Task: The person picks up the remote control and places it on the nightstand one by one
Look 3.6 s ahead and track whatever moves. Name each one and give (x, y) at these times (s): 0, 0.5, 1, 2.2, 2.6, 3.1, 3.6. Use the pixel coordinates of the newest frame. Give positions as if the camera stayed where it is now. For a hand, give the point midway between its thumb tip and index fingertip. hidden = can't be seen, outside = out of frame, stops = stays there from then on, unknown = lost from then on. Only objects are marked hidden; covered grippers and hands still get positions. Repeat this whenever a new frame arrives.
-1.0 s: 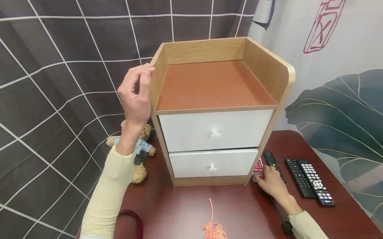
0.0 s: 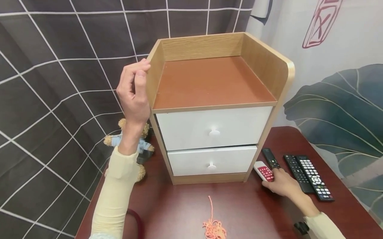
white and red remote control: (265, 173) (259, 205) (217, 214) (178, 81) (176, 85) (171, 87) (171, 88)
right hand: (273, 180) (265, 212) (225, 219) (188, 89) (183, 91) (176, 86) (169, 95)

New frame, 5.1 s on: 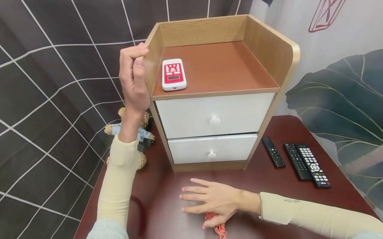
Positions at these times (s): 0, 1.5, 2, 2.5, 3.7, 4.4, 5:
slim black remote control: (274, 152) (274, 152) (272, 152) (271, 151) (272, 175) (232, 188) (205, 173)
right hand: (195, 221) (269, 169) (273, 149) (273, 151) (274, 175) (234, 188) (206, 173)

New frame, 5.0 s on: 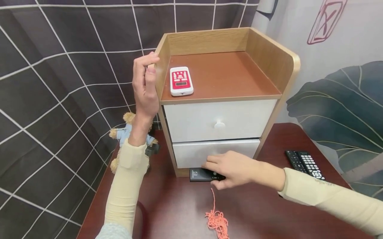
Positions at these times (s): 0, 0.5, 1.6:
slim black remote control: (211, 175) (201, 132) (210, 82)
right hand: (211, 176) (199, 135) (203, 73)

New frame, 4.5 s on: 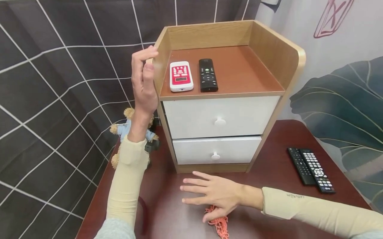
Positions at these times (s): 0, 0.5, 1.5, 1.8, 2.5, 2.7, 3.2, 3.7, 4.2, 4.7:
long black remote control: (301, 166) (301, 166) (301, 166) (301, 166) (300, 164) (296, 163) (292, 170) (273, 186) (246, 196) (227, 195)
right hand: (195, 213) (207, 206) (254, 190) (277, 178) (301, 166) (300, 165) (292, 171) (274, 187) (248, 196) (229, 196)

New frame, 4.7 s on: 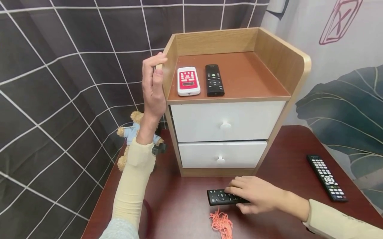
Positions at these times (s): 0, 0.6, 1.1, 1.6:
long black remote control: (233, 197) (220, 146) (226, 77) (241, 74)
right hand: (234, 200) (224, 152) (227, 74) (237, 67)

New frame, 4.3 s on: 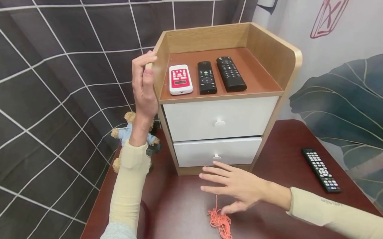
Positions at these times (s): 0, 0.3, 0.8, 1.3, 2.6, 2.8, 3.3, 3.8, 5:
black remote control with white buttons: (321, 170) (321, 170) (321, 170) (321, 168) (296, 183) (281, 187) (238, 200) (211, 201) (265, 58)
right hand: (214, 202) (232, 196) (280, 174) (325, 160) (288, 182) (272, 186) (232, 199) (209, 194) (248, 47)

